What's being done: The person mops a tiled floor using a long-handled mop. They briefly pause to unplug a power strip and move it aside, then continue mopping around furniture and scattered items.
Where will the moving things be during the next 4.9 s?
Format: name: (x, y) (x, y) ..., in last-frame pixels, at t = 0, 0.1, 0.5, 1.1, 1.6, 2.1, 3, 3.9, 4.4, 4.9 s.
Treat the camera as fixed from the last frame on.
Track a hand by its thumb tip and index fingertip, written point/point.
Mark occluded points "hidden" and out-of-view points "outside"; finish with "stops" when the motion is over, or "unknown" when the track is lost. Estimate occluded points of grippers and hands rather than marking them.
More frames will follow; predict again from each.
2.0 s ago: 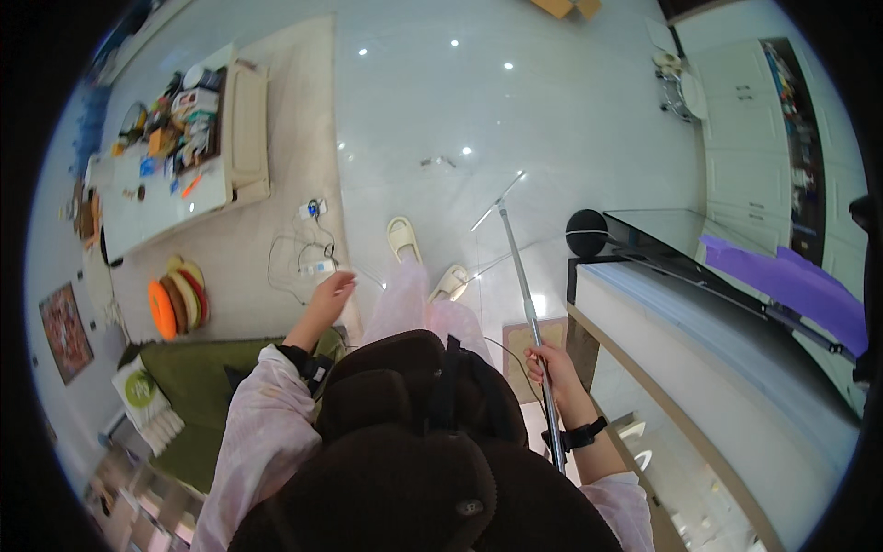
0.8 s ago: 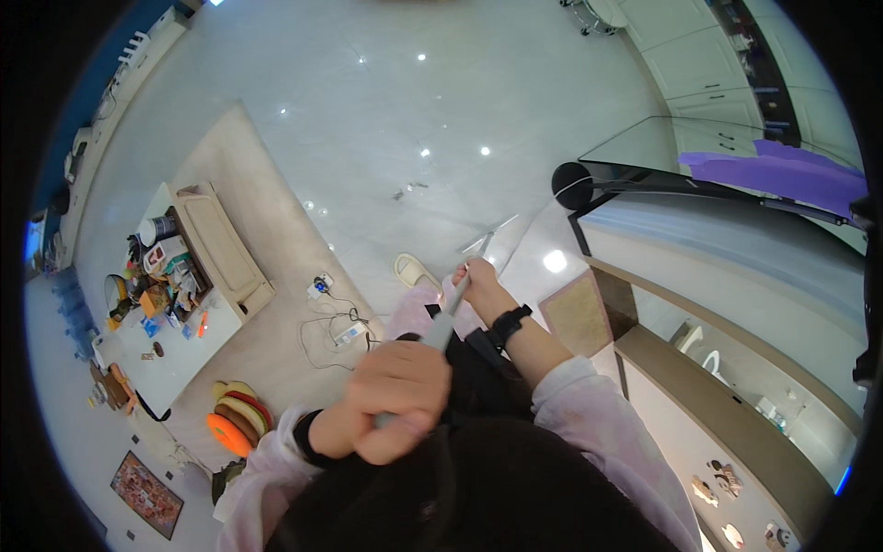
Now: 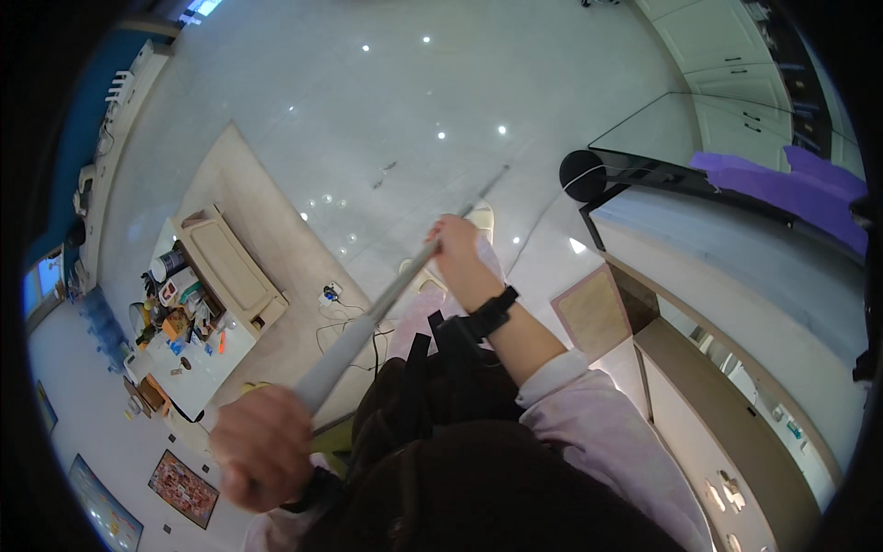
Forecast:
long-handled gray squeegee mop: (388, 299) (443, 275) (441, 231) (479, 186) (507, 163) (379, 168) (613, 66) outside (675, 26) (633, 12)
left hand: (229, 469)/(277, 481) (306, 416)/(336, 439) (300, 324)/(344, 387) (338, 329)/(390, 402) (486, 137)/(486, 233) (205, 412)/(291, 450) (625, 7)/(610, 16) unknown
right hand: (441, 216)/(444, 216) (482, 210)/(484, 209) (466, 186)/(466, 187) (477, 159)/(479, 159) (510, 135)/(509, 135) (376, 155)/(390, 149) (612, 88)/(608, 90) (488, 10)/(487, 16) (659, 52)/(658, 53) (623, 30)/(624, 32)

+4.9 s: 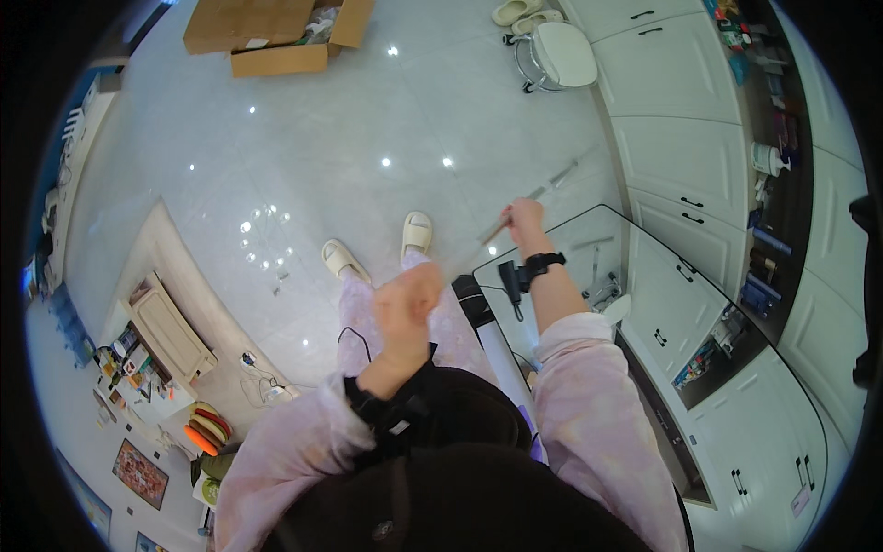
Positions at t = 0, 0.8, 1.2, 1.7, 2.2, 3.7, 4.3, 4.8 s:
long-handled gray squeegee mop: (486, 239) (278, 320) (465, 268) (544, 226) (376, 299) (323, 351) (151, 369) (147, 416)
left hand: (407, 283)/(413, 313) (217, 536)/outside (400, 367)/(402, 360) (524, 262)/(536, 278) (310, 406)/(327, 418) (244, 413)/(250, 419) (115, 461)/(133, 479) (138, 534)/(165, 544)
right hand: (511, 200)/(512, 201) (274, 324)/(295, 300) (491, 211)/(493, 210) (553, 189)/(551, 189) (384, 266)/(382, 269) (382, 312)/(375, 314) (171, 318)/(173, 324) (179, 361)/(180, 367)

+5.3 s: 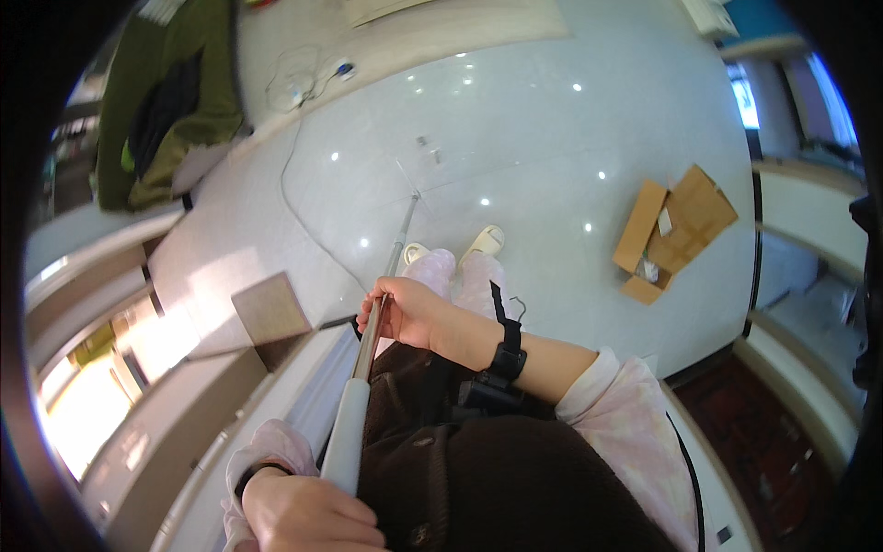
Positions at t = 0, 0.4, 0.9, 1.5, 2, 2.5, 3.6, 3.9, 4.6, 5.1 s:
long-handled gray squeegee mop: (374, 320) (316, 347) (434, 253) (609, 208) (682, 259) (570, 255) (583, 268) (668, 312) (543, 262) (366, 203)
left hand: outside (361, 489)/(330, 476) (274, 367)/(281, 365) (437, 295)/(447, 302) (493, 266)/(501, 273) (395, 289)/(406, 294) (417, 343)/(427, 348) (472, 337)/(479, 342) (404, 345)/(413, 349) (280, 329)/(289, 330)
right hand: (373, 292)/(372, 296) (325, 317)/(331, 317) (391, 247)/(401, 246) (639, 212)/(646, 218) (709, 281)/(712, 287) (594, 270)/(583, 258) (598, 270)/(604, 276) (684, 321)/(687, 329) (551, 272)/(543, 252) (334, 199)/(339, 199)

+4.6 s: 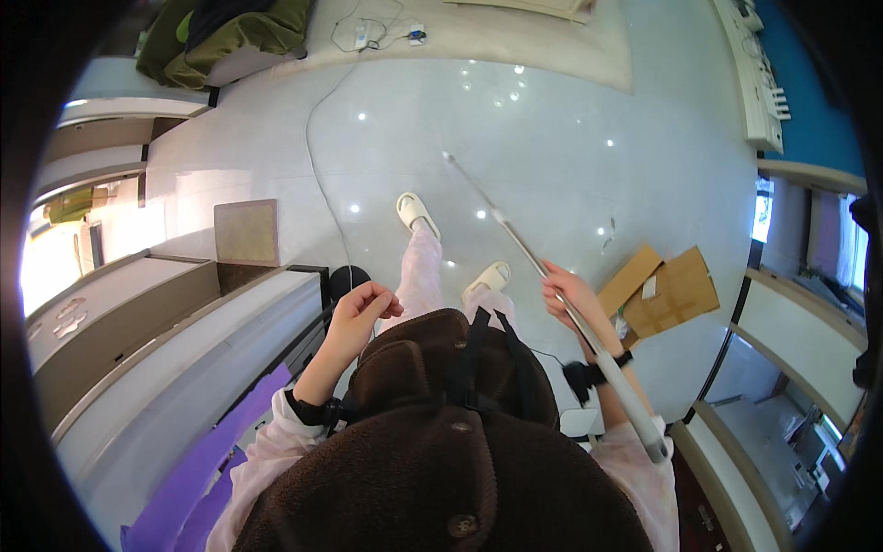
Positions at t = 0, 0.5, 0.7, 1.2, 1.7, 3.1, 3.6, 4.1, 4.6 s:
long-handled gray squeegee mop: (541, 270) (398, 152) (411, 133) (581, 138) (678, 216) (561, 81) (698, 173) (716, 236) (712, 153)
left hand: (387, 294)/(394, 302) (266, 235)/(274, 240) (281, 222)/(289, 228) (381, 151)/(388, 160) (514, 92)/(518, 105) (425, 37)/(429, 48) (585, 46)/(586, 57) (648, 60)/(647, 68) (655, 14)/(651, 20)
right hand: (547, 281)/(542, 263) (369, 136)/(375, 138) (382, 120)/(390, 120) (599, 143)/(605, 149) (699, 245)/(699, 250) (571, 82)/(578, 89) (713, 187)/(716, 193) (726, 259)/(729, 266) (715, 155)/(717, 160)

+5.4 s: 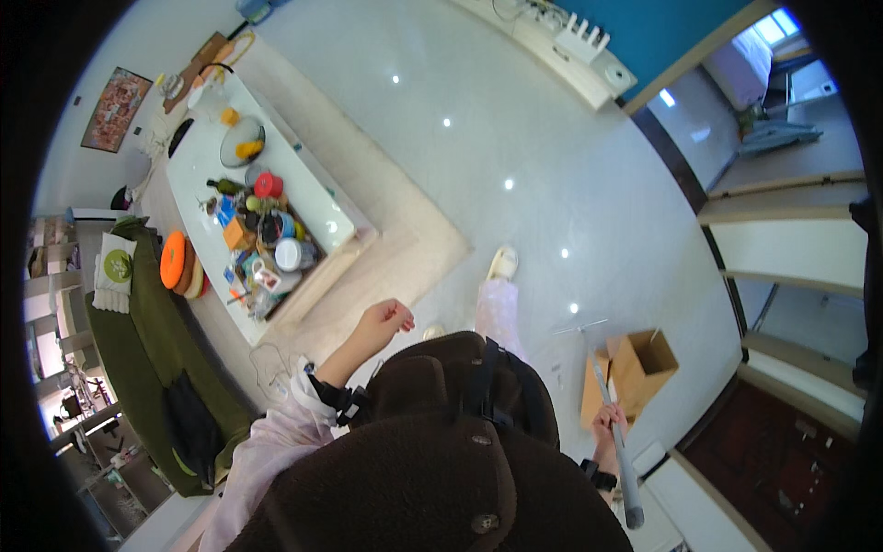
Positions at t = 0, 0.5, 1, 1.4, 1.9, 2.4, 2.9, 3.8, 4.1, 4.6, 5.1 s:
long-handled gray squeegee mop: (610, 407) (586, 140) outside outside outside outside outside outside outside outside outside
left hand: (406, 313)/(408, 321) (443, 186)/(447, 194) (351, 39)/(356, 45) outside outside outside outside outside outside outside outside
right hand: (617, 404)/(618, 412) (592, 134)/(576, 135) outside outside outside outside outside outside outside outside outside

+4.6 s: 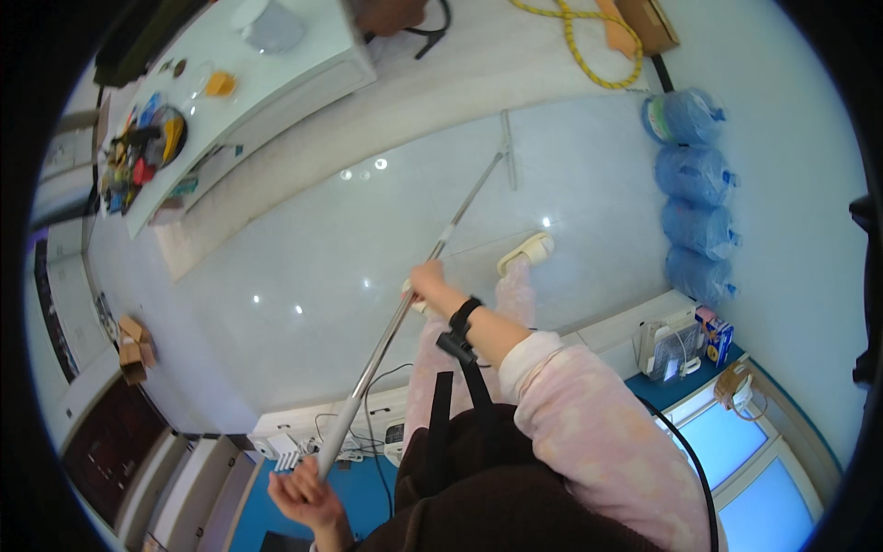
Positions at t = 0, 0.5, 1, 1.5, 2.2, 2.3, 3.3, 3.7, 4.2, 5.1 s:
long-handled gray squeegee mop: (399, 316) (307, 410) (523, 364) (610, 359) (290, 365) (283, 374) (462, 411) (480, 405) (276, 375) (285, 429)
left hand: (268, 475)/(294, 502) outside (369, 519)/(367, 535) (643, 389)/(614, 417) (187, 469)/(205, 492) (187, 483)/(205, 505) (352, 469)/(343, 484) (412, 446)/(394, 465) (164, 430)/(173, 450) (182, 460)/(188, 475)
right hand: (415, 266)/(414, 277) (310, 393)/(320, 389) (519, 316)/(518, 322) (602, 325)/(603, 328) (317, 322)/(318, 323) (304, 335)/(305, 338) (493, 359)/(491, 361) (510, 360)/(505, 359) (312, 330)/(305, 342) (319, 389)/(315, 387)

